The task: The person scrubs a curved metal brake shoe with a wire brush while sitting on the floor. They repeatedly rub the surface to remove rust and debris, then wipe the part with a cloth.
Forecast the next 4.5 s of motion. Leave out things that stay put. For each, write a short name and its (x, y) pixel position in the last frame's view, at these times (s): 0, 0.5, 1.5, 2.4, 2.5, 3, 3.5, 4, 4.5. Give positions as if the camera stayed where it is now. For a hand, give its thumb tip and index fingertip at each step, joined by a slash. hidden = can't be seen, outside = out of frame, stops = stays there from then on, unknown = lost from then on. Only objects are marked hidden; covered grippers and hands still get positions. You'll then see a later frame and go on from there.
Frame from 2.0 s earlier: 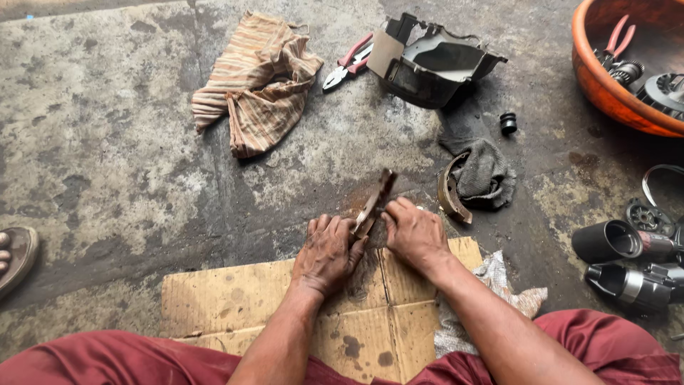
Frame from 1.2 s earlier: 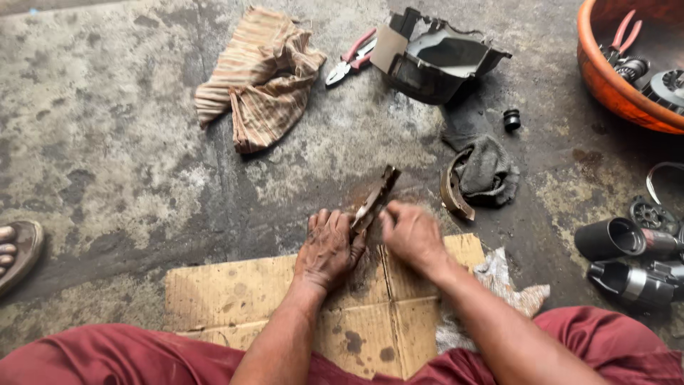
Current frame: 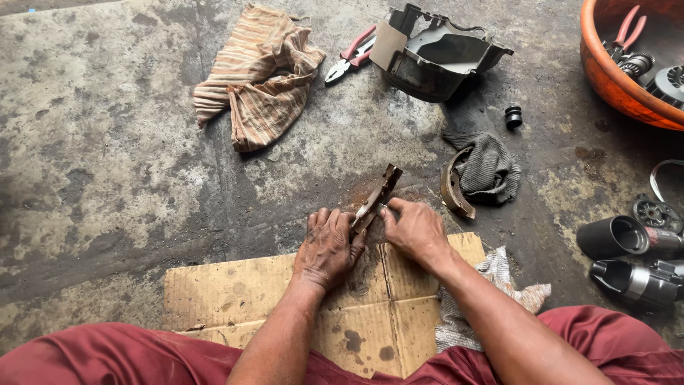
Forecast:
small thin metal scrubbing tool: (384, 206) hidden hidden hidden hidden hidden (384, 204) (376, 214) (368, 225)
right hand: (384, 218)/(387, 212) (381, 221)/(382, 227) (378, 230)/(377, 235) (387, 219)/(388, 230) (391, 218)/(387, 229) (388, 216)/(390, 230) (384, 215)/(387, 224) (385, 218)/(384, 222) (377, 221)/(377, 227)

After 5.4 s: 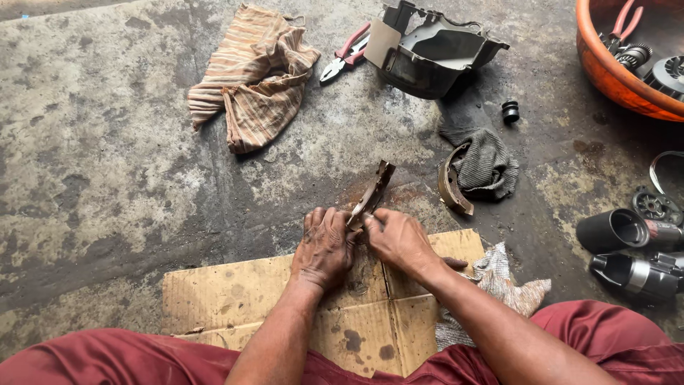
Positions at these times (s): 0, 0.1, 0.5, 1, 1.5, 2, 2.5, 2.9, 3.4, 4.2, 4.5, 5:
right hand: (371, 210)/(375, 223) (374, 217)/(377, 218) (370, 217)/(372, 216) (372, 219)/(373, 224) (372, 218)/(377, 233) (365, 221)/(371, 225) (370, 208)/(376, 202) (373, 220)/(374, 215) (377, 218)/(378, 219) (376, 219)/(376, 218) (374, 220)/(377, 228) (372, 223)/(369, 219)

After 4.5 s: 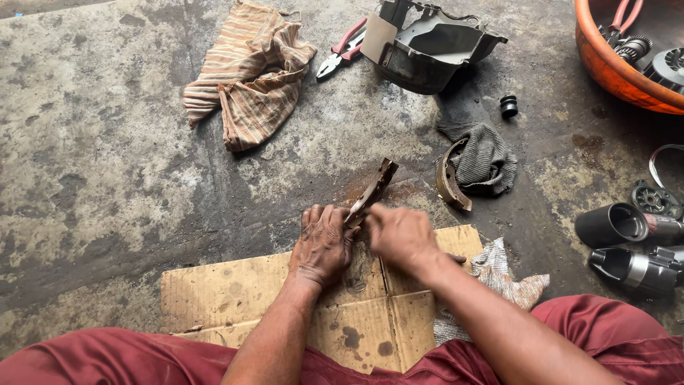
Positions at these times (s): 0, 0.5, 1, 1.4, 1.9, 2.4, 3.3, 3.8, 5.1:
rusty curved brake shoe: (371, 194) (370, 195) (368, 192) (367, 192) (371, 197) (372, 199) (371, 196) (370, 199) (392, 213)
left hand: (346, 231)/(345, 216) (351, 227)/(344, 219) (346, 231)/(345, 214) (346, 229)/(344, 216) (351, 233)/(348, 217) (342, 231)/(347, 219) (347, 230)/(344, 219) (346, 229)/(345, 224) (355, 226)/(351, 184)
right hand: (372, 218)/(374, 225) (369, 221)/(367, 217) (368, 211)/(373, 207) (372, 215)/(375, 215) (378, 213)/(380, 220) (373, 218)/(378, 228) (370, 222)/(372, 229) (360, 221)/(363, 215) (419, 182)/(417, 207)

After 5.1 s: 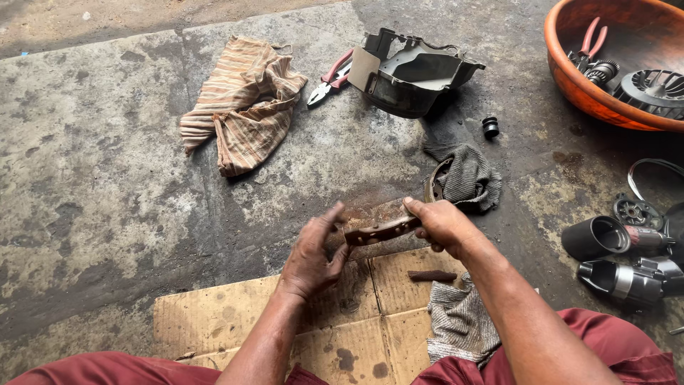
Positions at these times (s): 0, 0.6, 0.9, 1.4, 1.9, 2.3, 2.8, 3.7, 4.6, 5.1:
rusty curved brake shoe: (383, 230) (369, 220) (362, 222) (363, 229) (362, 222) (363, 225) (366, 223) (366, 221) (365, 217) (366, 223)
small thin metal scrubbing tool: hidden hidden (402, 197) (396, 213) (390, 232) (383, 220) hidden hidden (379, 226) (377, 233)
left hand: (347, 243)/(341, 202) (353, 244)/(340, 228) (355, 245)/(337, 229) (361, 255)/(348, 226) (358, 246)/(346, 235) stops
right hand: (407, 200)/(407, 223) (400, 192)/(396, 209) (404, 203)/(404, 215) (377, 215)/(374, 207) (399, 237)/(403, 244) (387, 223)/(391, 237) (385, 229)/(392, 243) (385, 226)/(389, 238) (381, 224)/(384, 232) (371, 224)/(378, 213)

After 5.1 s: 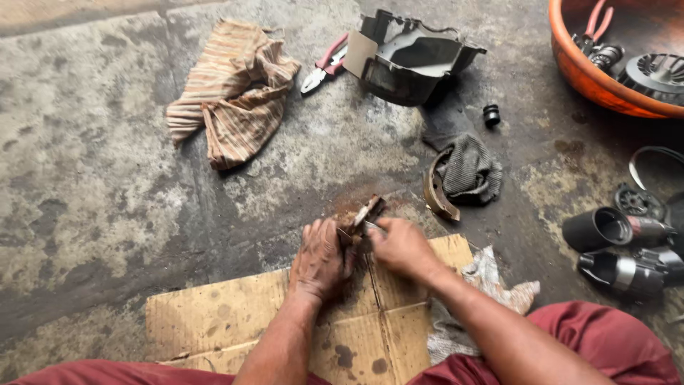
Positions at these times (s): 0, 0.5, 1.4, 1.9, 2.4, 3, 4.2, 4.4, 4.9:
small thin metal scrubbing tool: (374, 227) (378, 217) (382, 220) hidden hidden (383, 207) (362, 227) stops
right hand: (368, 217)/(375, 206) (381, 223)/(382, 225) (381, 224)/(381, 226) (374, 233)/(377, 245) (380, 226)/(381, 233) (380, 220)/(385, 229) (372, 230)/(373, 240) (373, 230)/(374, 236) (372, 231)/(376, 235)

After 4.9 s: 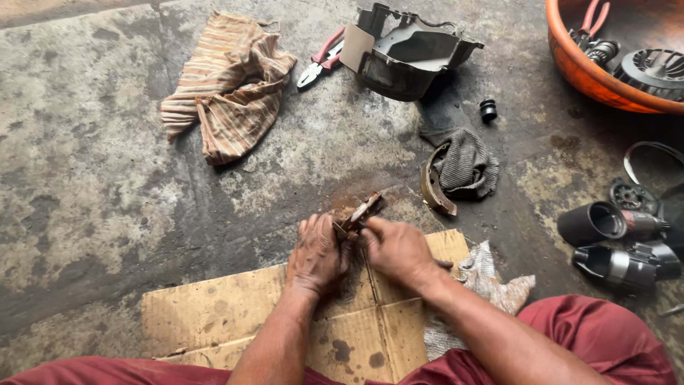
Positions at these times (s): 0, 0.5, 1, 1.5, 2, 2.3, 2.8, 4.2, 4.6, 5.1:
small thin metal scrubbing tool: (363, 224) (374, 210) (385, 197) hidden hidden hidden hidden (376, 220) (364, 219) (368, 225)
right hand: (372, 225)/(376, 229) (379, 219)/(376, 225) (378, 209)/(380, 216) (381, 212)/(383, 223) (377, 216)/(378, 225) (368, 220)/(374, 211) (380, 220)/(382, 225) (369, 224)/(374, 229) (367, 215)/(370, 212) (374, 226)/(382, 233)

